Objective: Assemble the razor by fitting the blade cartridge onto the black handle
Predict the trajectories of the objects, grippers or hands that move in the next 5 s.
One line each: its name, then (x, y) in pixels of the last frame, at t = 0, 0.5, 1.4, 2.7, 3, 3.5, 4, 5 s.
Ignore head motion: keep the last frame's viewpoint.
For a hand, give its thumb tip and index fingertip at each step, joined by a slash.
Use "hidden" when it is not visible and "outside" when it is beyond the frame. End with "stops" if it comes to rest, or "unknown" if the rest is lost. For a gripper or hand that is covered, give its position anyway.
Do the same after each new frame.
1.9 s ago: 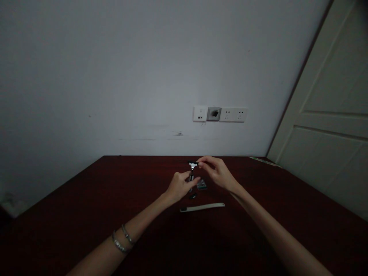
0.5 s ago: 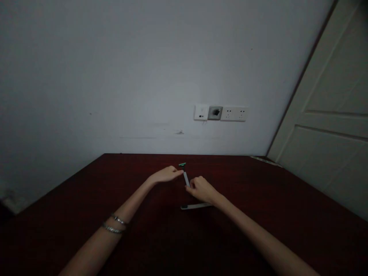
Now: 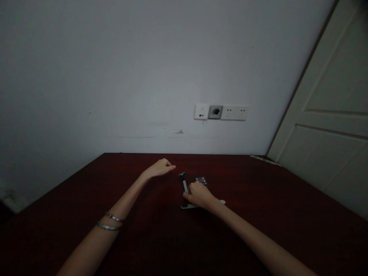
left hand: (177, 167)/(170, 174) (177, 169)/(173, 175) (196, 196)/(192, 197) (194, 184)/(194, 188) (198, 186)/(198, 180) (201, 188)/(201, 177) (200, 189)/(201, 176) (200, 189)/(202, 174)
right hand: (186, 192)/(190, 194) (183, 193)/(190, 195) (206, 169)/(210, 176) (200, 185)/(197, 187) (206, 176)/(205, 178) (204, 178)/(204, 180) (204, 181)/(203, 183) (203, 181)/(201, 183)

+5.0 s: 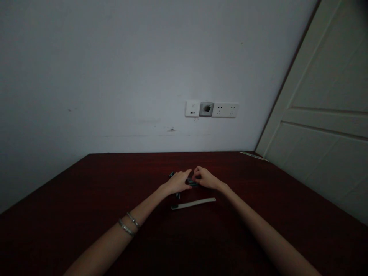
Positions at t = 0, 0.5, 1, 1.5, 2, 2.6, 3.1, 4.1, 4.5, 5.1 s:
black and silver razor: (177, 195) (177, 195) (171, 184) (229, 170) (252, 177) stops
blade cartridge case: (193, 182) (193, 182) (193, 182) (193, 182) (193, 181) (193, 181) (224, 176) (244, 181) stops
white toothbrush with dark bristles: (194, 203) (194, 203) (194, 203) (194, 203) (194, 203) (194, 203) (194, 203) (194, 203) (192, 201) (222, 177)
left hand: (191, 188)/(193, 173) (171, 157)/(173, 152) (163, 161)/(165, 157) (189, 187)/(190, 171) (190, 188)/(192, 171) (190, 188)/(192, 173) (223, 182)/(222, 169) (237, 181)/(234, 164) (192, 163)/(194, 156) (165, 166)/(167, 161)
right hand: (195, 179)/(192, 181) (178, 183)/(182, 184) (174, 185)/(177, 184) (228, 173)/(232, 177) (251, 179)/(255, 183) (262, 182)/(267, 189) (279, 199)/(283, 206) (255, 203)/(252, 205) (205, 203)/(200, 199) (229, 183)/(226, 182)

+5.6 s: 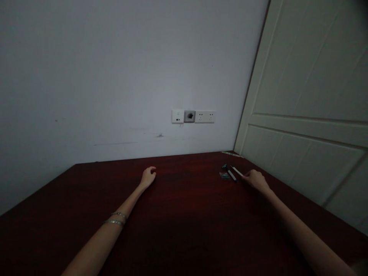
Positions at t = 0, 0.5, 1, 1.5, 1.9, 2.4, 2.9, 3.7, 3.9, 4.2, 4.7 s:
left hand: (154, 173)/(156, 169) (154, 174)/(156, 169) (154, 174)/(157, 170) (154, 175)/(156, 171) (155, 176)/(157, 172) (157, 177)/(158, 173) (157, 177)/(159, 174) (157, 174)/(159, 171) (160, 171)/(163, 169) (165, 170)/(169, 168) (169, 169)/(173, 167)
right hand: (242, 177)/(244, 179) (240, 177)/(241, 179) (237, 172)/(240, 176) (191, 174)/(191, 174) (187, 179)/(186, 175) (188, 180)/(186, 176) (188, 180)/(186, 176) (235, 171)/(235, 173) (234, 174)/(235, 176) (231, 175)/(235, 176) (229, 171)/(231, 172)

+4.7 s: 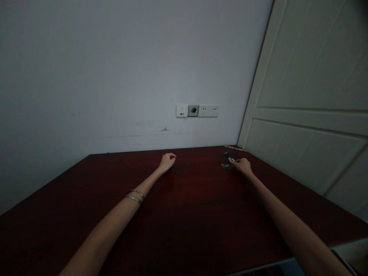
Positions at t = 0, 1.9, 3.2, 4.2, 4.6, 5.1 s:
black and silver razor: (231, 160) (166, 173) stops
white toothbrush with dark bristles: hidden hidden (198, 153) (178, 175) stops
left hand: (174, 159)/(177, 157) (167, 171)/(164, 173) (188, 151)/(186, 157) (177, 169)/(176, 171) (177, 172)/(176, 173) (176, 170)/(173, 171)

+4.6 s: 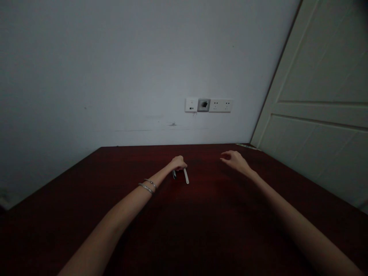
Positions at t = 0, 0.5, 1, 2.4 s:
blade cartridge case: (238, 166) (238, 165) (210, 161) (190, 166)
left hand: (185, 169)/(183, 170) (183, 166)/(180, 168) (176, 167)/(170, 171) (177, 165)/(171, 170)
right hand: (221, 159)/(221, 156) (236, 170)/(233, 161) (209, 166)/(207, 157) (193, 164)/(196, 167)

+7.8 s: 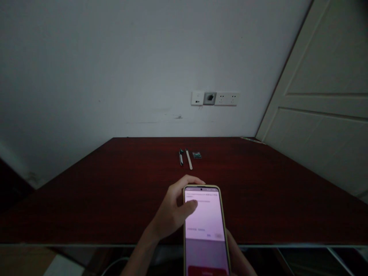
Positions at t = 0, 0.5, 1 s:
left hand: (199, 203)/(203, 187) (201, 202)/(209, 192) (190, 179)/(201, 187)

